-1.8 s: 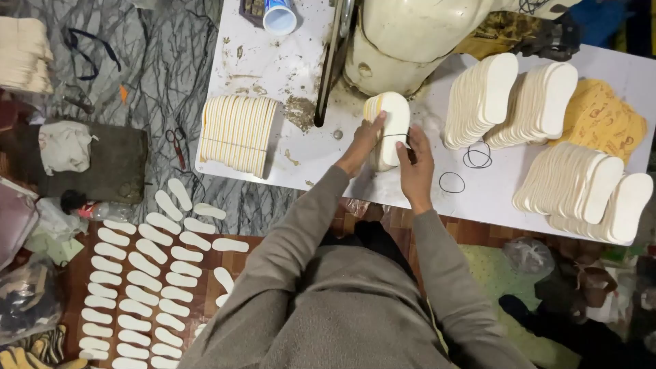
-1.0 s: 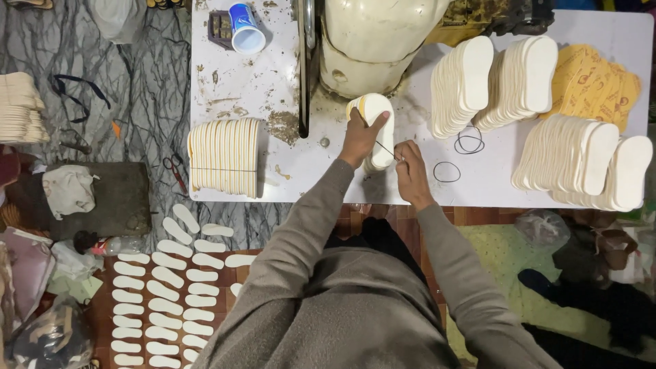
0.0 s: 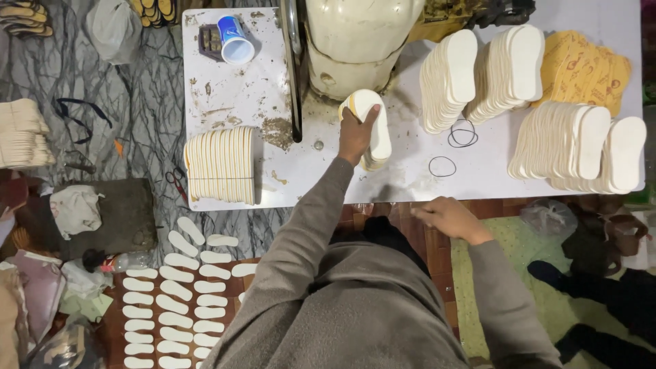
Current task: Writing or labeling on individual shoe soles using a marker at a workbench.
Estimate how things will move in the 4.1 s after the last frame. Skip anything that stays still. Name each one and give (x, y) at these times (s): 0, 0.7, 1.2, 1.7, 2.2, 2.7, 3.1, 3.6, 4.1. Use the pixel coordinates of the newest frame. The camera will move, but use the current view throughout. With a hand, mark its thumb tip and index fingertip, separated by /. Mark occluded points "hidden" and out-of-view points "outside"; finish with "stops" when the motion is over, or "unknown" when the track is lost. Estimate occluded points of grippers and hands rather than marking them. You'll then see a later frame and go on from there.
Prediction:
black rubber band: (414, 168) (456, 141) stops
silver marker with blue end: hidden hidden hidden hidden hidden (490, 86) (473, 86) (495, 132) (536, 137)
pair of white soles with yellow backing: hidden (369, 117) (388, 134) (437, 143) (465, 140) (447, 157) (438, 161) (440, 158) (496, 141)
left hand: (376, 102)/(347, 109) (352, 117)/(344, 120) (389, 122)/(372, 102) (404, 114)/(430, 109) (439, 112)/(449, 111) (445, 129)/(447, 127) (435, 134)/(437, 130) (439, 131)/(441, 128) (522, 153)/(523, 119)
right hand: (416, 212)/(430, 228) (368, 139)/(384, 108) (393, 159)/(399, 129) (452, 153)/(452, 136) (493, 145)/(494, 124) (487, 119)/(480, 101) (460, 117)/(461, 104) (490, 135)/(489, 134) (512, 135)/(518, 119)

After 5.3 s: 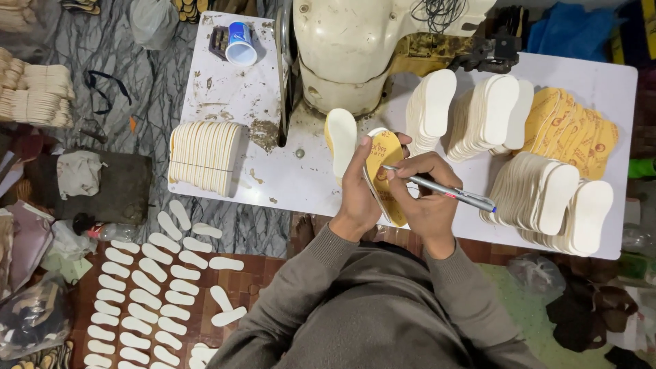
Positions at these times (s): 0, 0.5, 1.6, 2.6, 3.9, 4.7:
silver marker with blue end: (439, 189) (441, 174) (363, 194) (281, 212) (276, 183) (270, 190)
pair of white soles with yellow backing: (385, 174) (383, 171) (317, 184) (269, 191) (270, 176) hidden
left hand: (365, 139)/(405, 136) (360, 135)/(406, 133) (292, 141)/(311, 147) (241, 162)/(267, 153) (249, 181)/(259, 177) (231, 149)/(245, 136)
right hand: (385, 169)/(401, 175) (392, 155)/(406, 162) (318, 181)/(329, 186) (264, 207)/(269, 195) (273, 181)/(272, 178) (246, 180)/(261, 180)

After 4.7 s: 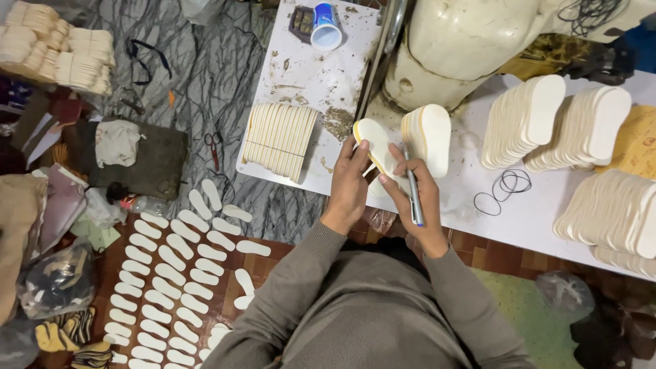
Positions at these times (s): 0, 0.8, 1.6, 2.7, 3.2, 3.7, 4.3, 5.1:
silver marker with blue end: (412, 187) (409, 185) (405, 212) (420, 204) (421, 210) (425, 210) (409, 213) (337, 186)
pair of white soles with yellow backing: (377, 150) (368, 187) (356, 190) (368, 186) (368, 186) (368, 187) (366, 183) (330, 167)
left hand: (366, 139)/(367, 127) (332, 155)/(372, 143) (329, 156)/(369, 153) (353, 158)/(359, 154) (356, 161)/(363, 152) (354, 163)/(362, 153) (332, 156)/(360, 147) (309, 183)/(312, 180)
right hand: (378, 173)/(393, 174) (418, 160)/(372, 183) (358, 193)/(369, 201) (373, 183)/(387, 190) (374, 191)/(389, 200) (380, 187)/(396, 196) (391, 194)/(390, 194) (329, 180)/(331, 177)

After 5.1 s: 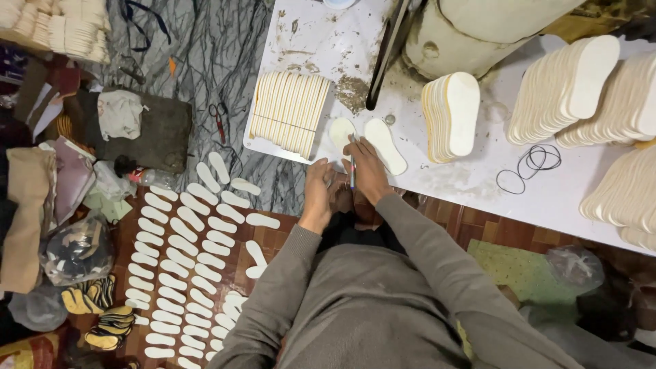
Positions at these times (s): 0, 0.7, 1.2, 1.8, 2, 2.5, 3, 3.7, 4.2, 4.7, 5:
silver marker with blue end: (353, 164) (474, 133) (473, 156) (503, 189) (476, 172) (482, 186) (464, 199) (483, 187) (484, 197) (504, 203) (495, 209)
pair of white soles with yellow backing: hidden (472, 102) (443, 99) (435, 149) (432, 156) (423, 160) (411, 161) (415, 162) (428, 164) (435, 167) (435, 165)
left hand: (323, 162)/(325, 158) (396, 133)/(397, 134) (422, 90)/(429, 72) (411, 100)/(448, 100) (409, 104)/(449, 103) (394, 106)/(448, 110) (390, 103)/(445, 111) (384, 108)/(449, 106) (421, 123)/(424, 129) (422, 127)/(434, 126) (426, 126)/(440, 125)
right hand: (344, 158)/(346, 154) (464, 121)/(474, 112) (434, 133)/(449, 136) (506, 141)/(481, 129) (456, 142)/(455, 134) (447, 154)/(428, 157) (406, 172)/(418, 178) (428, 161)/(442, 170) (431, 166)/(447, 175) (449, 169)/(463, 181) (446, 171)/(461, 184)

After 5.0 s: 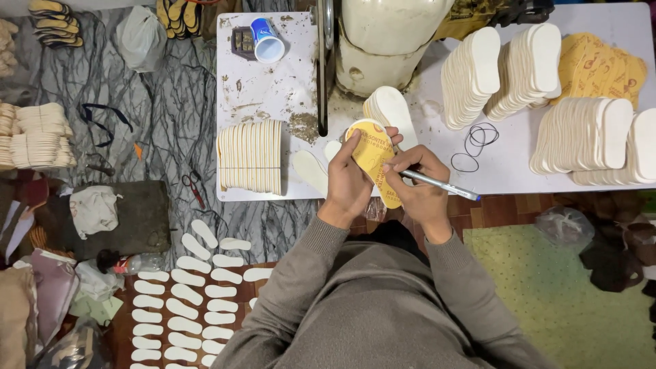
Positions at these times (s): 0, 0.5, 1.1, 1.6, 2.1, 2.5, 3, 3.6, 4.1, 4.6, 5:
silver marker with blue end: (435, 182) (408, 184) (430, 204) (442, 144) (447, 135) (503, 162) (553, 154) (541, 156) (546, 154) (562, 149) (539, 165)
pair of white soles with yellow backing: (375, 161) (378, 159) (405, 165) (448, 131) (473, 129) stops
pair of white soles with yellow backing: hidden hidden hidden hidden (426, 108) (458, 140) (483, 160) (493, 156) (497, 155) (493, 156) (500, 153)
left hand: (358, 132)/(369, 129) (350, 134)/(383, 130) (371, 144)/(393, 135) (383, 149)/(393, 142) (408, 143)/(398, 139) (418, 135)/(418, 123) (439, 128)/(460, 114) (451, 128)/(481, 110) (450, 126)/(483, 108) (433, 129)/(470, 106) (467, 118)/(471, 122)
right hand: (386, 163)/(402, 170) (378, 186)/(384, 168) (401, 193)/(407, 183) (432, 129)/(434, 127) (429, 131)/(436, 122) (483, 153)/(481, 154) (563, 126)/(500, 139) (488, 161)/(502, 157) (496, 157)/(509, 157) (511, 149)/(522, 151) (490, 161)/(502, 162)

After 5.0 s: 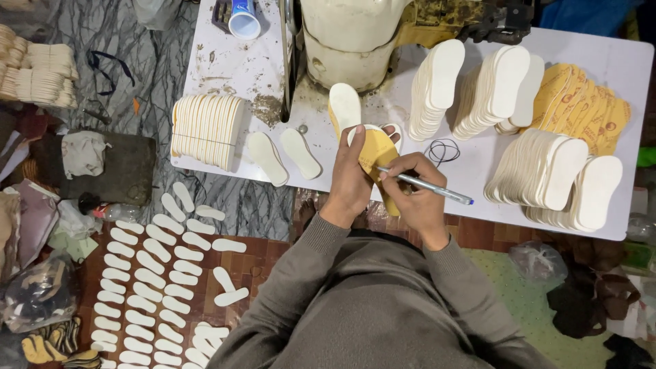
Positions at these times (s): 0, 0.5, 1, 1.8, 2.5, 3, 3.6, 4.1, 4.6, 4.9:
silver marker with blue end: (425, 184) (426, 184) (431, 177) (404, 188) (390, 161) (354, 132) (380, 169) (346, 160) (332, 151) (331, 158)
pair of white soles with yellow backing: (376, 164) (375, 161) (373, 162) (360, 171) (389, 142) stops
pair of white soles with yellow backing: hidden hidden hidden hidden hidden (345, 107) (323, 142) (311, 168) (299, 157) (284, 147)
left hand: (360, 123)/(370, 129) (351, 123)/(361, 129) (348, 120)/(360, 128) (323, 145)/(343, 140) (331, 154)/(342, 152) (317, 156)/(325, 154) (284, 149)/(294, 135) (268, 136)/(318, 130) (257, 122)/(307, 119) (241, 113)/(296, 107)
right hand: (382, 171)/(391, 175) (383, 174)/(391, 177) (387, 162)/(396, 167) (387, 177)/(383, 174) (378, 153)/(386, 150) (343, 134)/(350, 118) (357, 153)/(356, 152) (349, 133)/(309, 163) (280, 158)/(293, 155) (281, 156)/(292, 158)

